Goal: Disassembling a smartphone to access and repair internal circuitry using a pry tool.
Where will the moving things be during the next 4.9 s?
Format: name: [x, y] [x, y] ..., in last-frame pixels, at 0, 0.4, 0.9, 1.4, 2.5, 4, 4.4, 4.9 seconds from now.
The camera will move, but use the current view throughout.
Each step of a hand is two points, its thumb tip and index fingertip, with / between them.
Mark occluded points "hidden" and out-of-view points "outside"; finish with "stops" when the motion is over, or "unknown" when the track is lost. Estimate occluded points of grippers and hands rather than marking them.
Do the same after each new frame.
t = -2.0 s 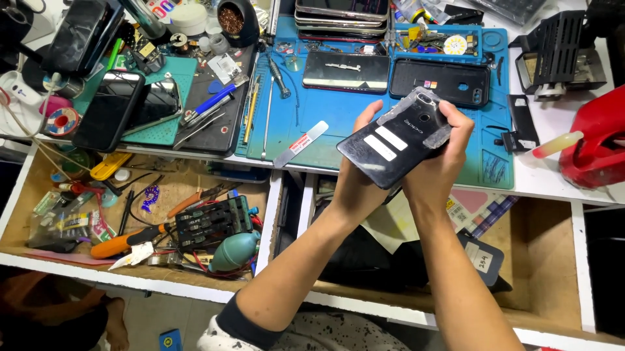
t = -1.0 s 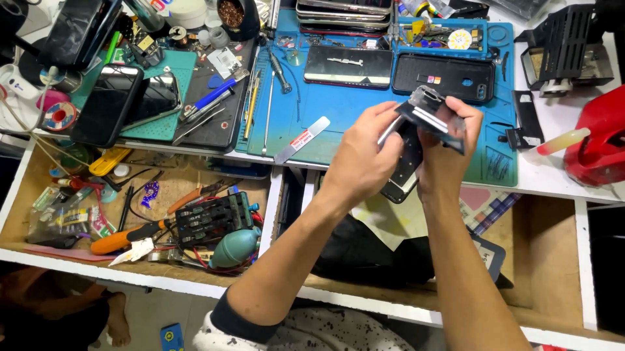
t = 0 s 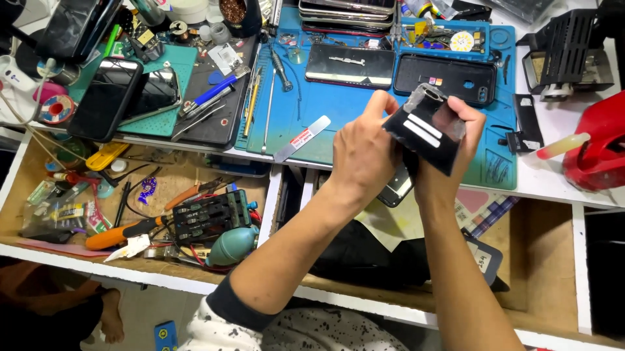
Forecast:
black phone back cover with white stickers: [427, 127] [407, 131] [406, 128] [457, 114] [466, 140] [464, 121] [449, 110] [466, 123]
smartphone body with exposed internals: [401, 174] [399, 178] [395, 176] [405, 149] [409, 165] [404, 159] [402, 162] [407, 158]
left hand: [392, 139]/[402, 127] [412, 152]/[399, 105] [395, 146]/[406, 96] [378, 143]/[389, 93] [404, 134]/[398, 111] [399, 126]/[399, 115] [394, 120]/[395, 119] [379, 106]/[381, 93]
right hand: [417, 116]/[451, 104] [404, 119]/[459, 101] [399, 123]/[450, 106] [448, 110]/[444, 100] [457, 129]/[442, 106] [444, 121]/[427, 105] [429, 112]/[418, 97] [454, 119]/[425, 103]

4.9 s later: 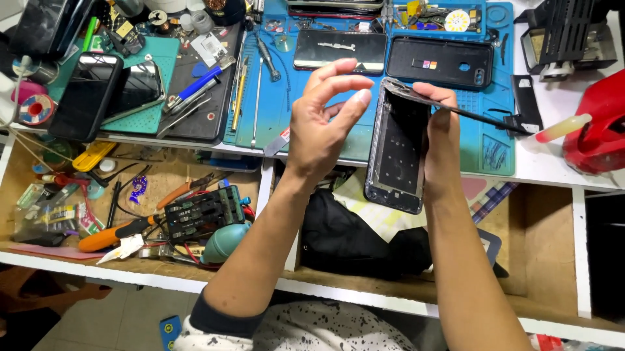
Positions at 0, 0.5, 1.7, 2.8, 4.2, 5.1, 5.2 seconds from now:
black phone back cover with white stickers: [459, 109] [433, 152] [403, 151] [397, 125] [396, 120] [391, 119] [391, 119]
smartphone body with exposed internals: [398, 148] [379, 160] [399, 154] [399, 133] [404, 122] [400, 127] [400, 127]
left hand: [367, 95]/[369, 80] [356, 143]/[372, 123] [381, 138]/[338, 59] [413, 157]/[351, 55] [391, 102]/[397, 71] [382, 96]/[392, 73] [382, 97]/[393, 74]
right hand: [446, 106]/[417, 89] [420, 131]/[410, 104] [409, 113]/[395, 79] [389, 120]/[390, 92] [378, 130]/[410, 72] [378, 124]/[401, 77] [378, 124]/[401, 76]

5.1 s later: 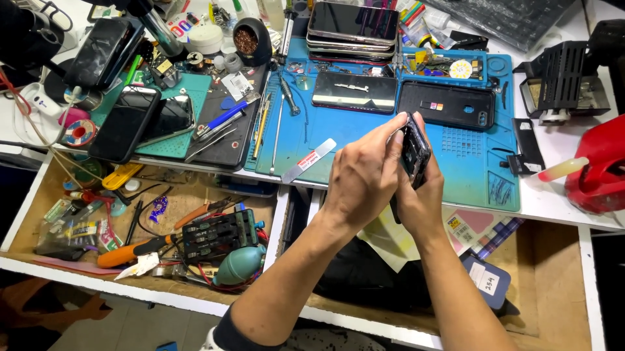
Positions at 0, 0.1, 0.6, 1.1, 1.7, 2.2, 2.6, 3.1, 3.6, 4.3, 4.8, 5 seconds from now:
black phone back cover with white stickers: [405, 154] [405, 154] [402, 156] [414, 149] [398, 151] [384, 153] [372, 155] [398, 147] [389, 140] [358, 172] [341, 180] [337, 186]
smartphone body with exposed internals: [414, 161] [414, 161] [412, 163] [415, 160] [399, 193] [398, 197] [389, 169] [415, 173] [413, 174] [412, 177] [406, 186] [402, 189]
left hand: [399, 135]/[407, 115] [399, 135]/[408, 115] [394, 133]/[407, 115] [404, 132]/[414, 111] [403, 139]/[408, 127] [395, 137]/[397, 140] [371, 129]/[384, 111] [396, 127]/[413, 117] [392, 126]/[412, 116] [373, 121]/[391, 112] [349, 122]/[371, 118] [347, 131]/[368, 127]
right hand: [393, 158]/[415, 118] [393, 158]/[414, 117] [391, 155]/[402, 123] [402, 149]/[426, 114] [402, 150]/[400, 123] [412, 153]/[402, 130] [411, 159]/[407, 136] [422, 152]/[410, 140] [415, 145]/[398, 133] [422, 149]/[392, 134] [428, 166]/[384, 159] [428, 167]/[380, 166]

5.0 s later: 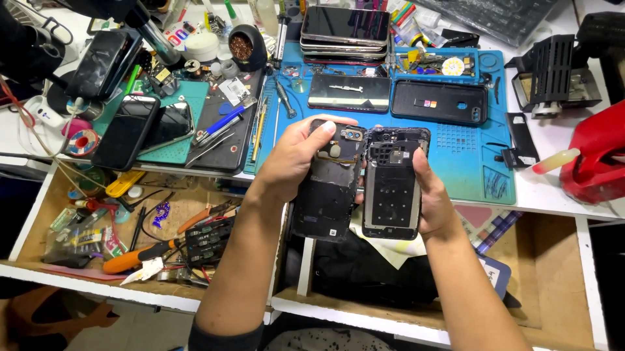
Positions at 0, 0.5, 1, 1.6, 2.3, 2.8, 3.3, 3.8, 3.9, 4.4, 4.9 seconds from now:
black phone back cover with white stickers: [329, 181] [295, 197] [284, 216] [270, 198] [345, 168] [351, 176] [345, 169] [334, 160] [347, 169] [368, 190] [371, 182]
smartphone body with exposed internals: [394, 182] [380, 199] [385, 208] [411, 180] [437, 163] [406, 173] [397, 171] [376, 165] stops
left hand: [337, 127]/[358, 123] [311, 148]/[329, 146] [304, 166]/[321, 166] [277, 146]/[296, 143] [321, 132]/[331, 107] [334, 149]/[329, 122] [326, 140]/[320, 118] [309, 134]/[299, 109] [329, 141]/[321, 112] [352, 155]/[343, 121] [334, 140]/[343, 135]
right hand: [417, 161]/[372, 161] [390, 156]/[342, 172] [384, 170]/[343, 191] [445, 137]/[392, 148] [461, 150]/[437, 126] [428, 158]/[449, 128] [430, 152]/[471, 113] [444, 132]/[453, 111] [415, 142]/[404, 132] [386, 159]/[377, 160] [422, 140]/[378, 148]

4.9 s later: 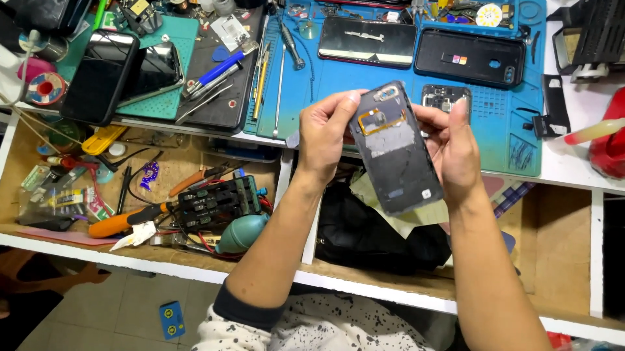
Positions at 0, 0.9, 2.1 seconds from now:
black phone back cover with white stickers: [394, 148] [419, 103] [408, 113]
left hand: [356, 97]/[365, 91] [341, 89]/[337, 75] [326, 94]/[334, 99]
right hand: [463, 101]/[405, 109] [430, 131]/[457, 103] [428, 133]/[429, 120]

